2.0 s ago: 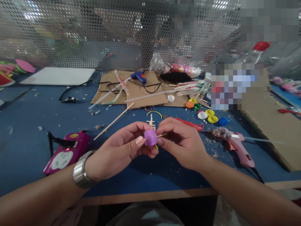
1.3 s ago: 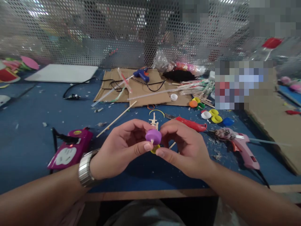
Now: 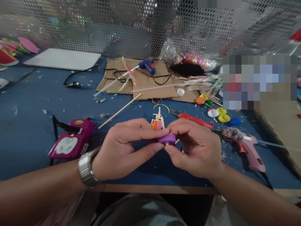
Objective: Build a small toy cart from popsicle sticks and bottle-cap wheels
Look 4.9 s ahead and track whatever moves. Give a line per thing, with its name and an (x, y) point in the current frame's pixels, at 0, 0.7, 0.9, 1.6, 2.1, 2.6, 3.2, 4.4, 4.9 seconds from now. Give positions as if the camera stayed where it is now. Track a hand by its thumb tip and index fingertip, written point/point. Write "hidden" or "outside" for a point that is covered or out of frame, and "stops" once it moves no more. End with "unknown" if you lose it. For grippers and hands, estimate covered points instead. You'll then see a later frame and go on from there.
purple bottle cap: (167, 139) (164, 134) (164, 133) (161, 131) (153, 126) (156, 128) (155, 133) (154, 141) (153, 141)
short wooden axle stick: (167, 144) (165, 138) (165, 138) (163, 118) (166, 125) (168, 125) (167, 127) (165, 133) (165, 134)
left hand: (164, 145)/(177, 132) (162, 141)/(170, 127) (162, 141)/(170, 126) (158, 135)/(166, 124) (154, 125)/(159, 117) (155, 130)/(161, 121) (156, 135)/(163, 126) (155, 147)/(161, 142) (155, 149)/(160, 143)
right hand: (163, 145)/(169, 142) (166, 143)/(164, 134) (164, 144)/(163, 133) (167, 137)/(166, 122) (176, 123)/(170, 131) (175, 123)/(170, 132) (173, 124)/(169, 133) (168, 129)/(166, 138) (168, 129)/(166, 138)

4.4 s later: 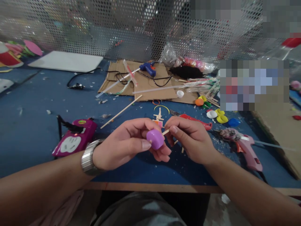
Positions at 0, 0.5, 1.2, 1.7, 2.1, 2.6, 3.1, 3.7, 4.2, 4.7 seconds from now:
purple bottle cap: (155, 139) (155, 139) (146, 132) (133, 125) (134, 128) (138, 135) stops
short wooden axle stick: (166, 132) (165, 133) (164, 129) (152, 120) (154, 126) (149, 134) stops
yellow bottle cap: (160, 144) (160, 144) (160, 144) (155, 145) (169, 131) (163, 134) (163, 134) (163, 138) stops
left hand: (157, 144)/(162, 139) (157, 146)/(161, 141) (162, 137)/(157, 136) (156, 121)/(152, 124) (159, 127)/(155, 132) (159, 134)/(157, 140) (164, 135)/(158, 140) (163, 137)/(157, 143) (169, 138)/(161, 142) (167, 139)/(158, 144)
right hand: (168, 128)/(167, 137) (168, 128)/(167, 137) (174, 128)/(168, 134) (159, 149)/(155, 143) (170, 130)/(167, 132) (164, 132)/(161, 129) (163, 132)/(161, 127) (162, 137)/(164, 133) (165, 138)/(165, 129) (166, 135)/(169, 129)

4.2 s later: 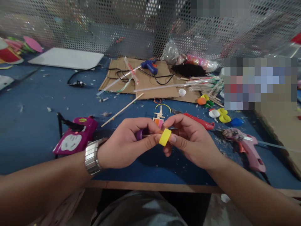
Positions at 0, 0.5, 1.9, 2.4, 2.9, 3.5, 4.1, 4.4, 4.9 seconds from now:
right hand: (167, 137)/(167, 128) (168, 134)/(172, 129) (163, 148)/(173, 143) (163, 148)/(174, 145) (163, 147)/(171, 146) (162, 149)/(169, 147) (163, 147)/(167, 148) (160, 142)/(169, 144) (162, 144)/(168, 146)

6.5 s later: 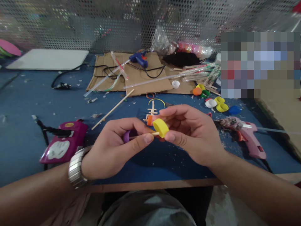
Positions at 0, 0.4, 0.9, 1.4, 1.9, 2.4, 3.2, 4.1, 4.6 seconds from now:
purple bottle cap: (127, 136) (126, 143) (133, 146) (133, 145) (134, 146) (128, 140) (125, 140) (137, 142) (137, 141)
short wooden axle stick: (142, 136) (150, 132) (153, 135) (154, 135) (153, 137) (142, 139) (130, 141) (148, 137) (148, 139)
yellow bottle cap: (161, 127) (156, 129) (154, 133) (154, 133) (153, 136) (154, 138) (156, 138) (172, 108) (158, 127)
left hand: (156, 136)/(148, 142) (150, 134)/(151, 137) (149, 138)/(150, 143) (150, 138)/(148, 143) (149, 139)/(145, 148) (152, 139)/(144, 149) (154, 140)/(146, 147) (153, 139)/(153, 144) (159, 143)/(152, 120)
right hand: (160, 138)/(160, 116) (159, 136)/(152, 114) (157, 142)/(153, 123) (156, 143)/(153, 124) (153, 148)/(150, 129) (151, 150)/(149, 129) (152, 152)/(154, 140) (178, 105)/(168, 94) (160, 124)/(154, 119)

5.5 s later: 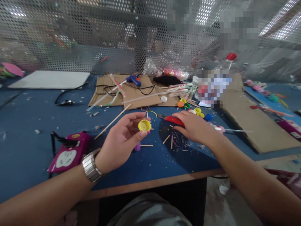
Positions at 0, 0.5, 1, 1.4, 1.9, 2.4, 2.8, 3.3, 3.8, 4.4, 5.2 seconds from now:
yellow bottle cap: (144, 126) (146, 128) (149, 132) (150, 135) (153, 142) (152, 141) (153, 141) (156, 145) (155, 132) (153, 132) (159, 123)
red utility knife: (176, 121) (188, 138) (180, 141) (179, 146) (183, 144) (181, 149) (181, 149) (187, 150) (185, 138) (183, 129) (183, 129)
left hand: (149, 130)/(145, 118) (148, 135)/(146, 122) (150, 141)/(150, 126) (155, 144)/(154, 127) (155, 147)/(156, 136) (158, 154)/(156, 135) (156, 149)/(155, 134) (156, 150)/(160, 139) (155, 136)/(157, 126) (153, 133)/(153, 120) (147, 145)/(150, 132)
right hand: (174, 124)/(172, 117) (196, 145)/(180, 132) (192, 149)/(174, 137) (188, 154)/(170, 137) (188, 154)/(169, 138) (188, 149)/(171, 154) (188, 153)/(167, 145) (189, 164)/(176, 152) unknown

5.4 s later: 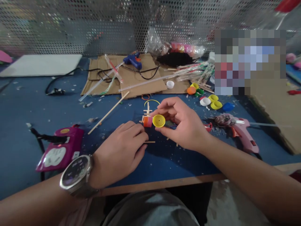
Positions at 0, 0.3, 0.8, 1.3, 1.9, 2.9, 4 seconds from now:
purple bottle cap: (135, 143) (134, 141) (134, 142) (133, 145) (134, 151) (131, 150) (129, 149)
short wooden axle stick: (149, 142) (146, 135) (146, 136) (148, 138) hidden (137, 146) (135, 146)
yellow bottle cap: (159, 121) (159, 123) (154, 133) (153, 136) (152, 142) (154, 144) (153, 145)
left hand: (145, 143)/(148, 144) (145, 136)/(148, 138) (144, 136)/(144, 140) (147, 139)/(143, 153) (147, 144)/(145, 157) (151, 144)/(146, 158) (151, 145)/(149, 159)
right hand: (155, 129)/(159, 111) (159, 131)/(155, 112) (153, 141)/(147, 121) (149, 152)/(149, 132) (147, 155)/(144, 138) (145, 158)/(147, 143) (146, 154)/(147, 145)

